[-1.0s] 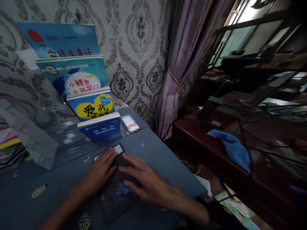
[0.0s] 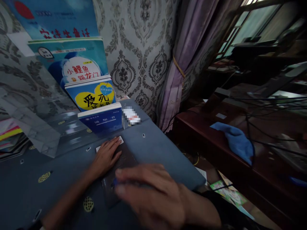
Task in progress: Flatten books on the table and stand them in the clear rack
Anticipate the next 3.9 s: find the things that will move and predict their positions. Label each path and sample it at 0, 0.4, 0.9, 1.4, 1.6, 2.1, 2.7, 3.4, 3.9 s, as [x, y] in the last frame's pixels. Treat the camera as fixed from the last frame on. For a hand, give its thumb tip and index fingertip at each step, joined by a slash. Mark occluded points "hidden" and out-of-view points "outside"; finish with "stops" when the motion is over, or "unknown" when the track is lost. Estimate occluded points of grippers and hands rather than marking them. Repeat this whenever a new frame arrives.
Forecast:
dark blue paperback with gold title: [116, 168] [116, 168] [116, 168] [116, 168] [116, 168] [116, 168] [116, 168] [116, 168] [120, 191]
left hand: [119, 151]/[122, 141] [120, 150]/[122, 139] [120, 150]/[124, 140] [120, 151]/[126, 143] [120, 154]/[127, 146] [127, 171]/[135, 163] [133, 190]/[143, 180] [117, 208]/[119, 175] outside/[121, 201]
right hand: [130, 222]/[117, 199] [137, 185]/[132, 174] [138, 183]/[134, 170] [138, 182]/[135, 162] [138, 182]/[136, 160] [137, 182]/[136, 159] [138, 183]/[135, 162] [129, 179]/[126, 160] outside/[131, 181]

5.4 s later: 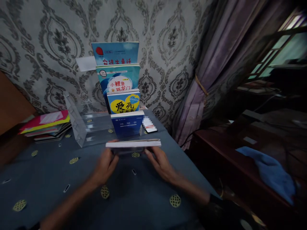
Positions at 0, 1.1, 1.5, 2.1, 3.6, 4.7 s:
dark blue paperback with gold title: [133, 148] [125, 120] [125, 123] [127, 124] stops
left hand: [117, 152]/[119, 148] [116, 125]/[112, 115] [116, 124]/[112, 112] [115, 124]/[112, 114] [114, 124]/[114, 113] [113, 130]/[112, 117]
right hand: [146, 149]/[141, 148] [139, 122]/[137, 120] [138, 127]/[136, 125] [139, 123]/[137, 115] [136, 122]/[135, 113] [136, 125]/[137, 115]

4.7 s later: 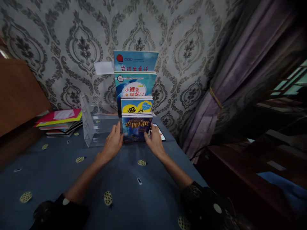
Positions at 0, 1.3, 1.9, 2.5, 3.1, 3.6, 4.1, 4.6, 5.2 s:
thin pink picture puzzle book: [61, 116] [60, 115] [57, 114] [57, 123] [48, 173] [53, 188] [97, 196] [133, 184] [132, 179]
left hand: [122, 134]/[121, 121] [77, 117]/[71, 117] [65, 119]/[68, 118] [49, 134]/[58, 123] [36, 160]/[41, 151] [55, 166]/[60, 156] [96, 168]/[100, 158] [125, 160]/[127, 151] [109, 161]/[115, 157]
right hand: [145, 132]/[146, 122] [139, 159]/[136, 154] [139, 161]/[136, 156] [137, 160]/[134, 160] [135, 162]/[133, 161] [136, 163]/[131, 162] [137, 163]/[131, 160] [140, 162]/[135, 157] [141, 163]/[135, 157]

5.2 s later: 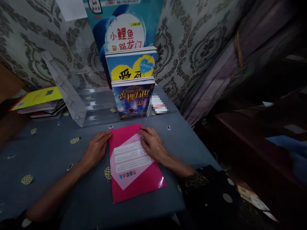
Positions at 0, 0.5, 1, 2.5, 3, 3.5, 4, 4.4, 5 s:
thin pink picture puzzle book: [132, 158] [158, 150] stops
left hand: [107, 140]/[113, 135] [117, 136]/[126, 131] [133, 130]/[142, 127] [135, 128]/[143, 126] [134, 125]/[142, 122] [149, 124]/[155, 124] [146, 120]/[153, 119] [146, 121]/[153, 119] [148, 123]/[154, 121]
right hand: [142, 139]/[135, 133] [142, 138]/[135, 133] [141, 138]/[136, 134] [153, 190]/[149, 168] [150, 183]/[148, 165] [163, 183]/[163, 166] [165, 172]/[165, 157] [165, 172]/[165, 157] [165, 172]/[165, 150]

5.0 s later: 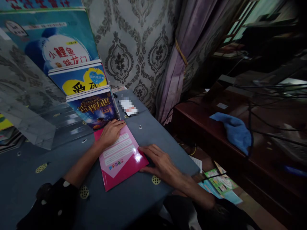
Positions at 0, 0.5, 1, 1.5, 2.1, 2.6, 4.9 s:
left hand: [121, 127]/[126, 124] [123, 133]/[130, 130] [128, 144]/[137, 140] [139, 164]/[147, 161] [136, 168]/[147, 165] [120, 181]/[135, 175] [106, 181]/[117, 173]
right hand: [138, 170]/[136, 150] [138, 169]/[138, 141] [138, 170]/[141, 138] [139, 168]/[140, 138] [141, 173]/[137, 153] [145, 173]/[137, 164] [114, 143]/[112, 131]

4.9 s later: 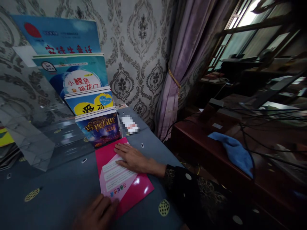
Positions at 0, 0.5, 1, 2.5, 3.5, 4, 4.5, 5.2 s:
thin pink picture puzzle book: [121, 175] [123, 180] [131, 220] [114, 185] [109, 195] [111, 196] stops
left hand: [106, 212]/[118, 201] [109, 183]/[112, 165] outside/[120, 203] [85, 201]/[90, 188] [92, 184]/[90, 170] [94, 179]/[92, 165] [97, 178]/[97, 162] [114, 167]/[119, 156]
right hand: [116, 163]/[113, 150] [118, 164]/[117, 148] [130, 207]/[125, 177] [142, 177]/[140, 181] [123, 167]/[121, 161] [121, 168]/[116, 159] stops

